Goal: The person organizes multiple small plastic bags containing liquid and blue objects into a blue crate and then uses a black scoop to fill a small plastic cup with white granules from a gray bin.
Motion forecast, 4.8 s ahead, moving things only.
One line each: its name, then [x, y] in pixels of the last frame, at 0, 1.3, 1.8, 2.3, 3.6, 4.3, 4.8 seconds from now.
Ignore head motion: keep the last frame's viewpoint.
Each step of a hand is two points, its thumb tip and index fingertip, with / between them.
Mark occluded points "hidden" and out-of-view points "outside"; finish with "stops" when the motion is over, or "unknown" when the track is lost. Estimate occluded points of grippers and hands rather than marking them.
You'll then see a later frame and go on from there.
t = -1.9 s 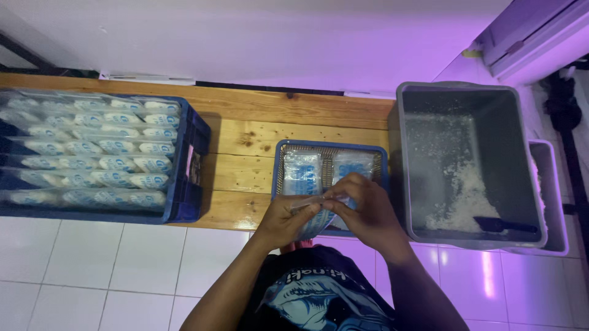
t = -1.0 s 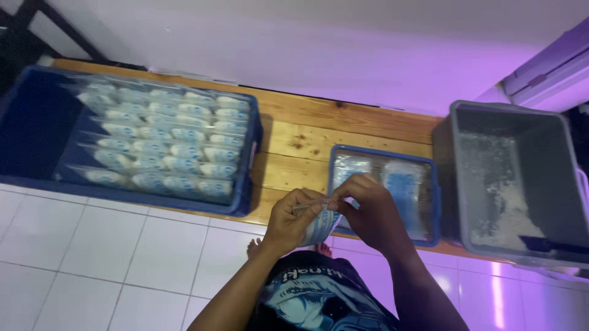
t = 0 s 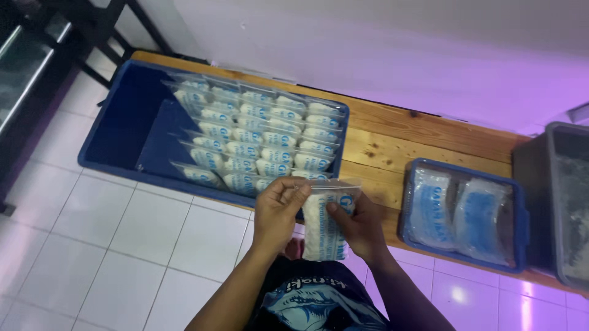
sealed zip bag of white granules with blue print: [327, 221] [189, 206] [142, 176] [118, 114] [189, 111] [188, 118] [184, 116]
left hand: [309, 186]/[307, 184] [192, 176]/[188, 172] [133, 161]/[126, 162] [129, 105]/[131, 104] [192, 108]/[186, 110] [195, 109]/[191, 111] [185, 108]/[180, 110]
right hand: [330, 202]/[334, 202] [199, 186]/[208, 184] [155, 174]/[168, 161] [128, 102]/[130, 99] [199, 113]/[201, 111] [197, 104]/[197, 111] [196, 111]/[199, 112]

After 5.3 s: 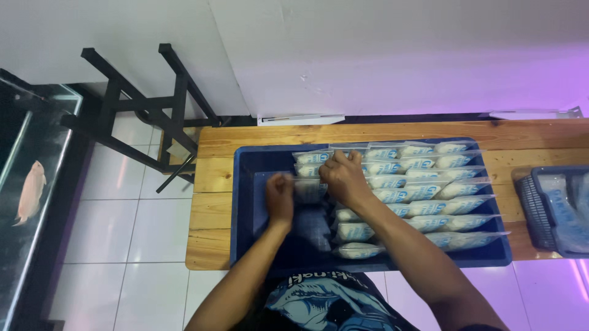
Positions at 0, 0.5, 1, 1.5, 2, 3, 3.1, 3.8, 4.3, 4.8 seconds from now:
left hand: [291, 174]/[282, 174] [301, 172]/[313, 175] [291, 175]/[293, 181] [364, 209]/[346, 188] [460, 225]/[442, 199] [555, 228]/[542, 206] [570, 230]/[555, 208] [588, 234]/[572, 218] outside/[584, 207] outside/[585, 210]
right hand: [320, 176]/[326, 179] [322, 182]/[325, 181] [344, 183]/[346, 175] [420, 213]/[420, 205] [456, 224]/[452, 214] [556, 227]/[548, 218] [573, 226]/[569, 217] outside/[586, 226] outside [578, 234]/[576, 223]

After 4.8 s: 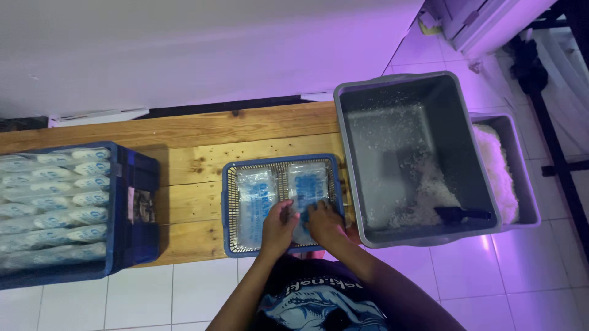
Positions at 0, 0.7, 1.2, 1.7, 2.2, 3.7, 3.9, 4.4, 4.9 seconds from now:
clear zip bag with blue print: [309, 193] [309, 193] [309, 193] [313, 196] [310, 214] [495, 209] [489, 184] [447, 185] [438, 182]
left hand: [298, 214]/[291, 201] [306, 182]/[291, 162] [308, 188]/[301, 165] [306, 183]/[304, 183] [306, 194]/[307, 194] [467, 186]/[466, 187] [470, 187]/[474, 187] [422, 188]/[431, 166] [415, 191]/[422, 166]
right hand: [306, 223]/[312, 211] [308, 226]/[313, 214] [311, 227]/[314, 215] [310, 224]/[312, 213] [319, 202]/[317, 192] [472, 183]/[471, 183] [467, 177]/[470, 174] [449, 180]/[446, 178] [435, 186]/[431, 186]

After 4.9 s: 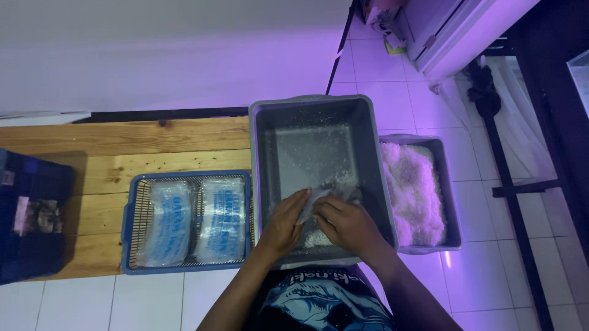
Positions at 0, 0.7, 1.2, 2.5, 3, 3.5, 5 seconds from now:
clear zip bag with blue print: [310, 210] [305, 224] [294, 217] [293, 219] [299, 216] [306, 215] [288, 222]
black scoop: hidden hidden [359, 234] [357, 208] [348, 196] [318, 203] [345, 215]
left hand: [305, 215]/[310, 191] [313, 246]/[312, 201] [309, 232]/[294, 195] [314, 243]/[291, 198] [317, 232]/[296, 196] [321, 227]/[300, 189] [307, 232]/[285, 199]
right hand: [313, 213]/[312, 212] [319, 242]/[319, 240] [360, 237]/[362, 222] [352, 189]/[353, 193] [360, 182]/[350, 182] [348, 201]/[331, 193] [355, 202]/[350, 202]

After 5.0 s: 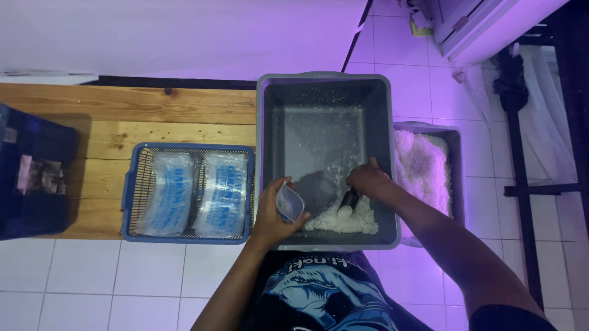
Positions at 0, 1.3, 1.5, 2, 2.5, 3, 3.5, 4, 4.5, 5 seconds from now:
black scoop: [349, 201] [319, 191] [344, 153] [359, 198] [352, 198] [339, 188] [307, 197] [339, 164] [344, 209] [343, 198]
right hand: [361, 189]/[355, 188] [352, 183]/[340, 177] [373, 141]/[356, 135] [356, 180]/[356, 183] [361, 183]/[354, 183] [362, 173]/[350, 171] [344, 207]/[323, 196] [369, 156]/[354, 151] [352, 195]/[347, 199] [356, 183]/[350, 184]

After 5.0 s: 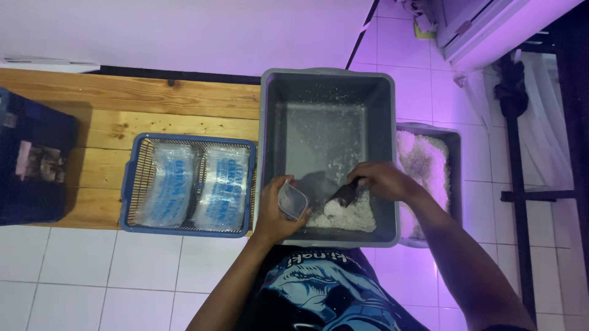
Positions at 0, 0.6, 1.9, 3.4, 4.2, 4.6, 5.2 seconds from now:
black scoop: [342, 197] [320, 188] [360, 205] [328, 181] [346, 211] [345, 195] [321, 193]
right hand: [356, 182]/[349, 183] [351, 193]/[341, 182] [362, 186]/[359, 191] [367, 173]/[354, 164] [358, 196]/[351, 201] [363, 183]/[355, 184] [358, 203]/[339, 184]

